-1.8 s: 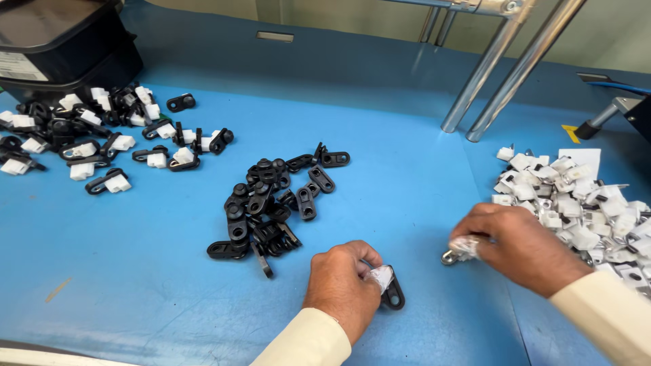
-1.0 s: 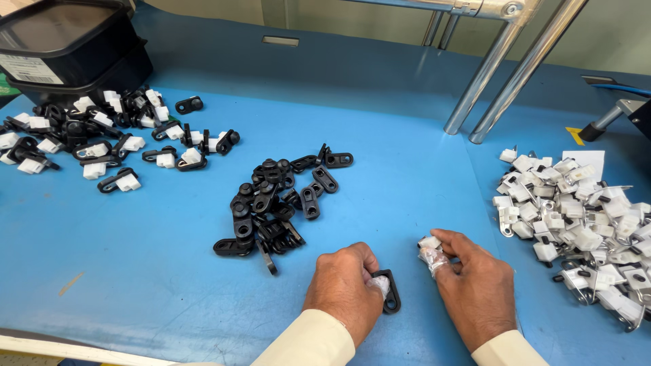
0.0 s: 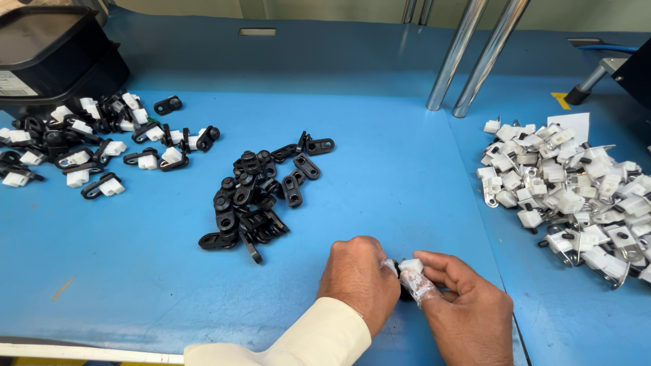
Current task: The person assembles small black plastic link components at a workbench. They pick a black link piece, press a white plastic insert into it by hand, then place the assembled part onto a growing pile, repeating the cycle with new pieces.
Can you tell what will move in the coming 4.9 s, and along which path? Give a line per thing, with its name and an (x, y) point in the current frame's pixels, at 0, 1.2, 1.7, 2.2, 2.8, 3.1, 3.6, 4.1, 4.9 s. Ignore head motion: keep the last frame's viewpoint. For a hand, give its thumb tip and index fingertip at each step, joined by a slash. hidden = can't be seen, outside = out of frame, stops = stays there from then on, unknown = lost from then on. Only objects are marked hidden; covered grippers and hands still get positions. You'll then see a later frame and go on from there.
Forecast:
black plastic link: (403, 288) (398, 277) (401, 285) (424, 280) (420, 284) (407, 275) (401, 282) (379, 259) (388, 260)
white plastic insert with metal tab: (411, 269) (409, 271) (407, 271) (422, 267) (425, 267) (419, 270) (413, 277) (385, 256) (393, 258)
left hand: (385, 270)/(380, 268) (403, 289)/(395, 265) (389, 287)/(382, 278) (408, 282)/(400, 288) (406, 287)/(407, 275) (409, 300)/(402, 283) (404, 308)/(400, 295) (372, 285)/(375, 248) (390, 283)/(393, 250)
right hand: (409, 275)/(418, 256) (420, 273)/(407, 253) (419, 272)/(409, 258) (421, 266)/(422, 255) (430, 258)/(419, 252) (425, 259)/(419, 268) (421, 265)/(415, 267) (428, 267)/(410, 271) (409, 255)/(400, 266)

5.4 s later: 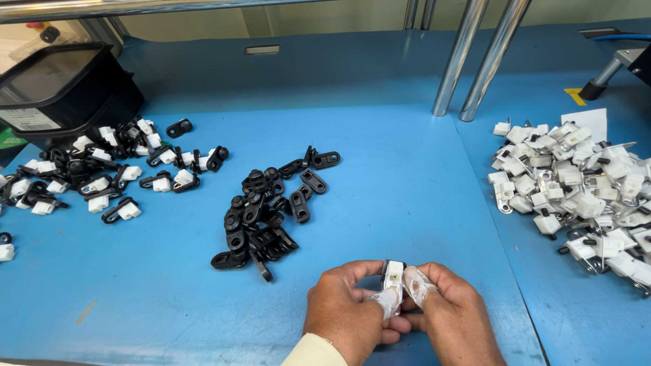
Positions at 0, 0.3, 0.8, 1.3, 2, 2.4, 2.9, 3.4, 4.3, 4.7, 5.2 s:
black plastic link: (387, 276) (388, 281) (386, 283) (378, 260) (390, 249) (390, 249) (384, 255) (389, 253) (393, 251) (416, 262) (421, 259)
white plastic insert with metal tab: (394, 274) (390, 278) (393, 282) (373, 259) (390, 250) (395, 250) (388, 254) (393, 251) (394, 247) (407, 257) (412, 255)
left hand: (390, 299)/(379, 268) (380, 308)/(381, 273) (377, 306)/(379, 276) (361, 289)/(375, 273) (393, 260)/(390, 262) (382, 275)/(388, 263) (387, 274)/(388, 268) (386, 276)/(391, 265) (393, 270)/(404, 263) (396, 261)/(410, 247) (401, 260)/(411, 250)
right hand: (417, 276)/(399, 283) (408, 275)/(398, 287) (414, 283)/(398, 286) (424, 278)/(413, 274) (415, 247)/(401, 269) (415, 258)/(402, 262) (407, 263)/(398, 270) (416, 269)/(404, 269) (417, 256)/(407, 264) (438, 257)/(425, 260) (438, 255)/(426, 260)

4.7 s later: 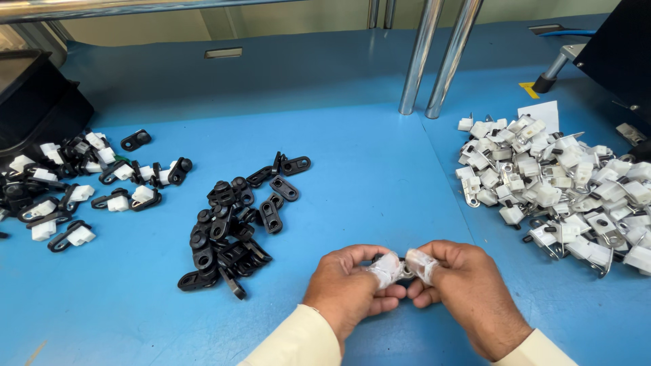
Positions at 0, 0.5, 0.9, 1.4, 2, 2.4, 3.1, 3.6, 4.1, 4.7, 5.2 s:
black plastic link: (401, 269) (408, 266) (405, 264) (408, 263) (412, 256) (413, 254) (412, 258) (418, 271) (417, 278) (448, 272) (461, 263)
white plastic insert with metal tab: (392, 264) (398, 263) (401, 265) (399, 264) (406, 260) (408, 257) (410, 261) (413, 273) (416, 283) (456, 267) (469, 256)
left hand: (380, 271)/(394, 254) (386, 269)/(395, 258) (389, 265)/(394, 256) (383, 276)/(398, 264) (397, 262)/(404, 262) (394, 265)/(400, 260) (401, 269)/(396, 262) (399, 282)/(403, 280) (400, 294)/(402, 272) (463, 303)/(423, 237) (463, 262)/(452, 250)
right hand: (422, 262)/(409, 265) (422, 261)/(410, 266) (426, 259)/(410, 263) (421, 257)/(408, 271) (427, 253)/(416, 261) (435, 256)/(420, 259) (430, 267)/(418, 267) (440, 270)/(425, 269) (439, 260)/(424, 272) (457, 243)/(449, 256) (465, 229)/(458, 248)

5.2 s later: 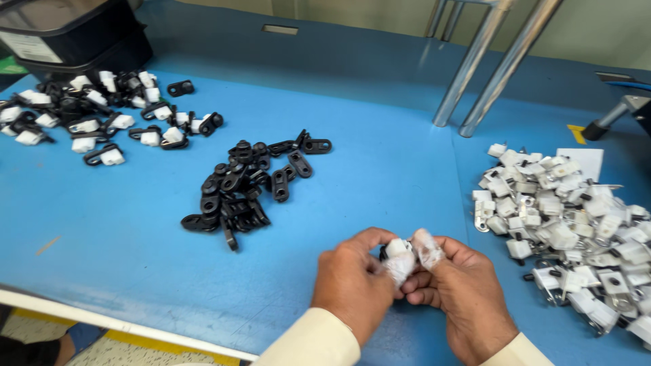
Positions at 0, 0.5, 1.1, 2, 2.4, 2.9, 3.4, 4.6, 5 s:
black plastic link: (390, 253) (218, 194) (35, 131) stops
white plastic insert with metal tab: (399, 249) (223, 188) (35, 123) stops
black plastic link: (316, 145) (316, 145) (316, 145) (350, 269) (358, 304) (354, 304) (355, 303) (376, 298) (373, 300)
white plastic insert with metal tab: hidden hidden hidden hidden hidden (514, 267) (513, 277) (364, 276) (363, 280)
left hand: (403, 261)/(399, 249) (54, 143)/(47, 127) (114, 131)/(120, 112) (289, 240)/(307, 230) (303, 284)/(307, 278) (298, 287)/(312, 275) (303, 284)/(309, 270) (329, 275)/(321, 280) (324, 273)/(326, 270)
right hand: (422, 235)/(411, 253) (347, 256)/(342, 252) (314, 217)/(313, 211) (369, 266)/(368, 256) (514, 267)/(528, 257) (510, 294)/(520, 258) (504, 278)/(522, 265) (368, 287)/(375, 261) (361, 294)/(376, 273)

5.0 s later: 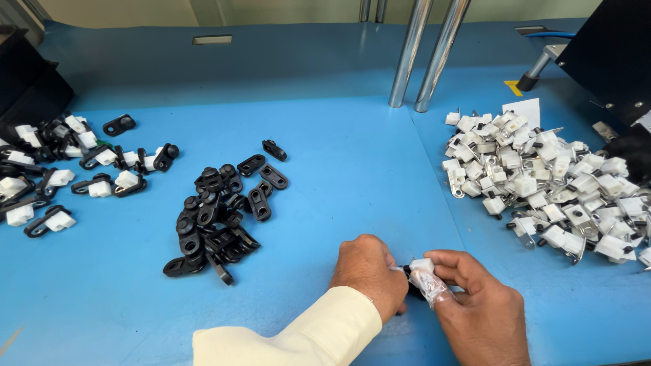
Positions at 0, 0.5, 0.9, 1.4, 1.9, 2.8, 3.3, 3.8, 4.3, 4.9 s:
black plastic link: (412, 284) (415, 283) (413, 279) (408, 265) (412, 263) (409, 261) (408, 260) (413, 269) (400, 259) (384, 247)
white plastic insert with metal tab: (422, 269) (422, 266) (418, 263) (417, 260) (425, 256) (425, 256) (425, 252) (423, 252) (422, 248) (395, 245)
left hand: (390, 274)/(388, 270) (396, 269)/(392, 270) (400, 265)/(396, 275) (405, 266)/(396, 257) (414, 269)/(411, 249) (414, 267)/(403, 261) (414, 266)/(402, 260) (409, 254)/(399, 250) (415, 269)/(410, 259) (387, 273)/(386, 233)
right hand: (426, 283)/(431, 259) (433, 283)/(429, 251) (428, 280)/(424, 248) (423, 275)/(419, 244) (442, 261)/(424, 245) (421, 253)/(420, 248) (434, 254)/(416, 245) (429, 251)/(418, 245) (423, 243)/(415, 244) (431, 234)/(420, 242)

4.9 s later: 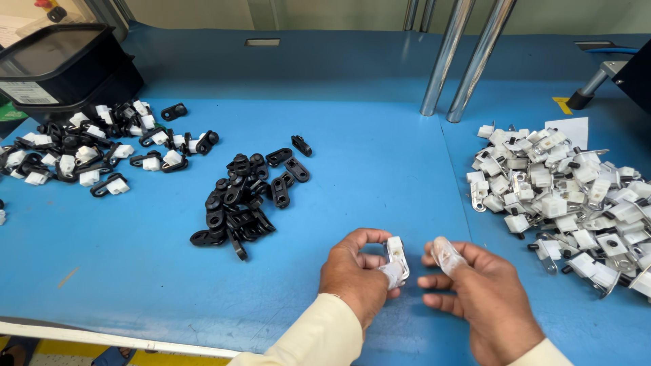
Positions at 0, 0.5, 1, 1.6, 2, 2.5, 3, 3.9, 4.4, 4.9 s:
black plastic link: (391, 255) (409, 265) (386, 264) (389, 264) (391, 240) (396, 225) (390, 230) (382, 230) (383, 223) (395, 225)
white plastic insert with metal tab: (397, 253) (403, 261) (392, 262) (397, 260) (393, 240) (395, 225) (385, 226) (386, 229) (388, 223) (389, 223)
left hand: (384, 280)/(390, 240) (404, 291)/(408, 251) (389, 279)/(385, 248) (387, 289)/(392, 243) (385, 259)/(392, 223) (388, 245)/(392, 213) (383, 247)/(387, 219) (379, 249)/(377, 221) (383, 241)/(378, 212) (395, 228)/(379, 216)
right hand: (437, 248)/(426, 254) (419, 271)/(415, 276) (413, 265)/(400, 272) (414, 257)/(403, 266) (422, 262)/(411, 244) (411, 243)/(402, 245) (422, 238)/(401, 247) (408, 242)/(398, 247) (409, 242)/(399, 242) (427, 226)/(409, 242)

